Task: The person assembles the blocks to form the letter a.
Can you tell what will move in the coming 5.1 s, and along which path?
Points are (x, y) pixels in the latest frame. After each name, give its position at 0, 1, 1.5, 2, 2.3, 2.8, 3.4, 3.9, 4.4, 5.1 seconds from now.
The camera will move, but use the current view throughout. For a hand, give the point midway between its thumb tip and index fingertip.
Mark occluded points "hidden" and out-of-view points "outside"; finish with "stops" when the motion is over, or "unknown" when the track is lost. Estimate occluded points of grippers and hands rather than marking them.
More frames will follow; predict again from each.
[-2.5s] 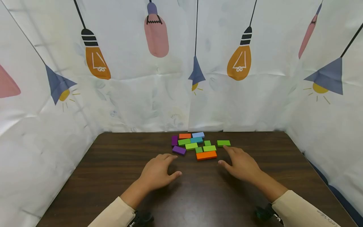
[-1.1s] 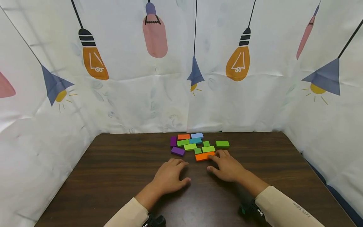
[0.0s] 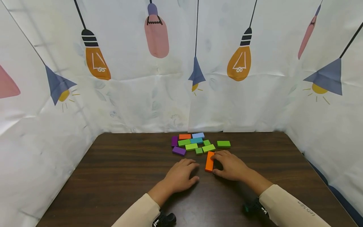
small green square block: (207, 143) (207, 143) (207, 143) (207, 143) (207, 143) (208, 140) (210, 138) (214, 143) (216, 153) (214, 168)
left hand: (194, 173) (202, 171) stops
right hand: (207, 167) (207, 166) (206, 165) (205, 153) (204, 146) (204, 143) (206, 142) (210, 146) (213, 158) (212, 173)

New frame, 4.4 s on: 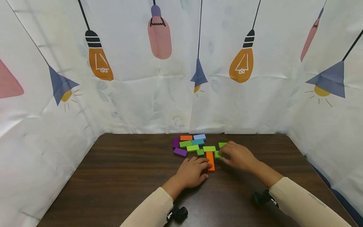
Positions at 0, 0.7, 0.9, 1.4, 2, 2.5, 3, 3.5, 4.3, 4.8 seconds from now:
small green square block: (218, 154) (216, 170) (215, 173) (213, 175) stops
right hand: (215, 159) (213, 174) (212, 178) (210, 180) (209, 180) (209, 169) (212, 159) (207, 164) (205, 167) (205, 167)

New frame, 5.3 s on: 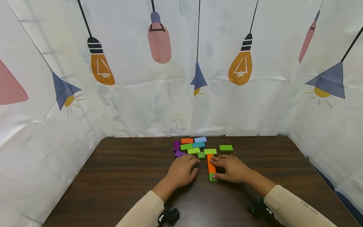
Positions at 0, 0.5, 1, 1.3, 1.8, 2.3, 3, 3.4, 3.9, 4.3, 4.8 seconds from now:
violet rectangular block: (181, 154) (182, 156) (183, 159) (186, 161) (196, 162) (198, 162) (201, 158) stops
left hand: (193, 166) (177, 158) (176, 160) (179, 163) (189, 165) (192, 164) (195, 161) stops

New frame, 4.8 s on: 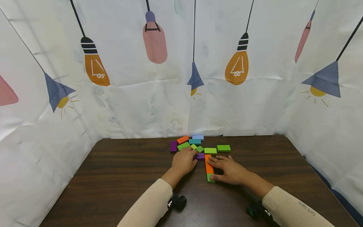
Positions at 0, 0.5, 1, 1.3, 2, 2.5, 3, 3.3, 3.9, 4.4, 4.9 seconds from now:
lime green rectangular block: (192, 148) (192, 148) (191, 149) (189, 149) (184, 152) stops
left hand: (193, 159) (187, 157) (184, 155) (181, 155) (176, 155) (177, 156) (177, 157) (177, 157) (177, 156) (177, 156) (167, 151)

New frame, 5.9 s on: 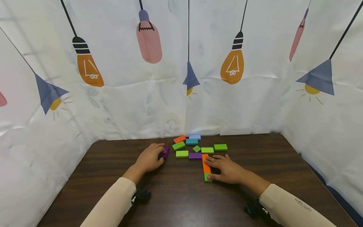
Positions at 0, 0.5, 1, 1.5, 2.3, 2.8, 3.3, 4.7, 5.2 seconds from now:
dark purple rectangular block: (166, 151) (164, 157) (169, 163) (180, 169) (198, 186) (204, 192) (208, 191) stops
left hand: (157, 157) (156, 162) (162, 168) (174, 174) (192, 191) (199, 198) (202, 197) (205, 196) (202, 190)

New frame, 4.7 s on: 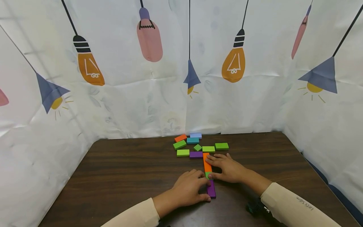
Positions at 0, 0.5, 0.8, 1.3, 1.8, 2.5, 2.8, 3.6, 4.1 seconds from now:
green rectangular block: (180, 145) (180, 145) (180, 145) (180, 145) (180, 145) (176, 146) (171, 148) (164, 153) (169, 157)
left hand: (206, 195) (203, 189) (193, 176) (176, 157) (171, 152) (167, 151) (163, 151) (156, 155) (161, 161)

